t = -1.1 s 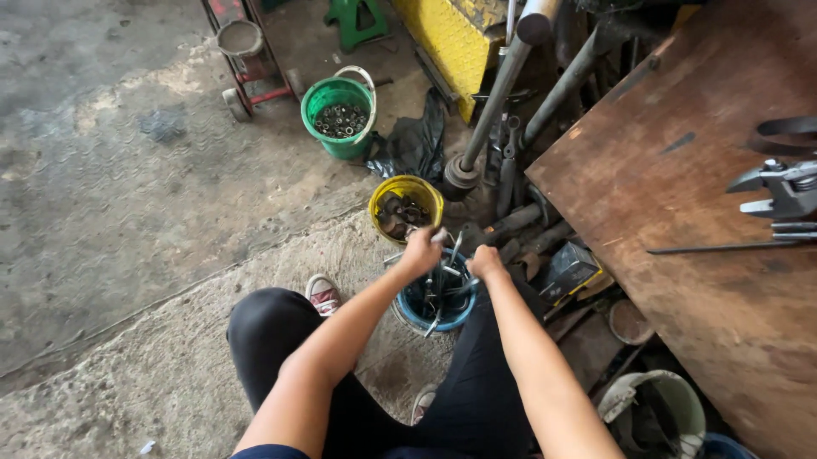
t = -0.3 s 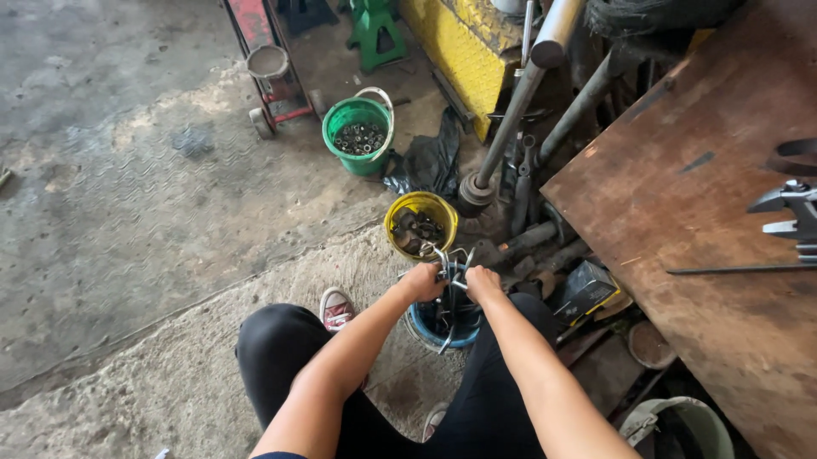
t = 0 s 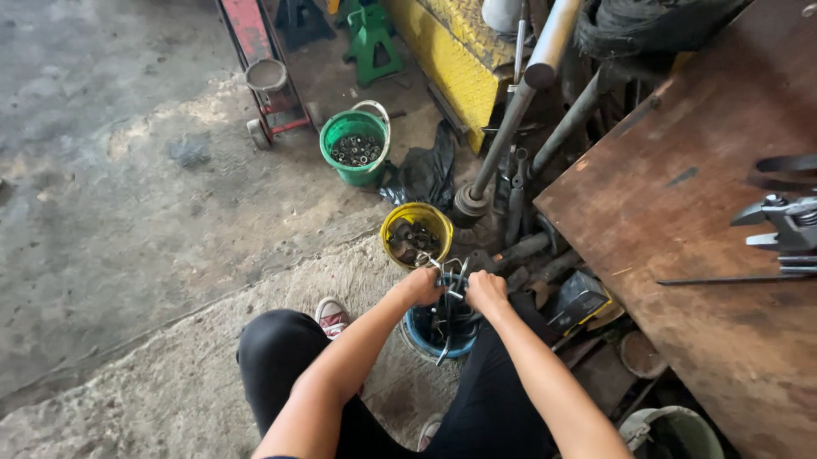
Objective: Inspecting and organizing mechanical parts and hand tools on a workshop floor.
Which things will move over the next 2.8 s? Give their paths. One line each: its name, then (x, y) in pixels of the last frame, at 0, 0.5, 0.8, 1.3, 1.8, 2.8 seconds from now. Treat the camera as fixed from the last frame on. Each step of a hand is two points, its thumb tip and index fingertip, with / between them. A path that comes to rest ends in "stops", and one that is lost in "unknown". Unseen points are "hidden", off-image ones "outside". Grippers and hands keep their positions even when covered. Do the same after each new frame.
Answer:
U-shaped metal hook bracket: (451, 279) (451, 281) (456, 282) (475, 236) (464, 233) (450, 217)
small dark teal rag: hidden hidden hidden (507, 213) (487, 209) (488, 179)
left hand: (445, 289)/(437, 278) (448, 289)/(437, 262) (450, 288)/(439, 264) (474, 246)/(465, 242) (445, 214)/(457, 218) (465, 238)/(479, 229)
right hand: (467, 290)/(474, 289) (463, 280)/(475, 280) (481, 254)/(490, 261) (497, 213)/(499, 238) (494, 218)/(484, 200) (487, 205)/(482, 193)

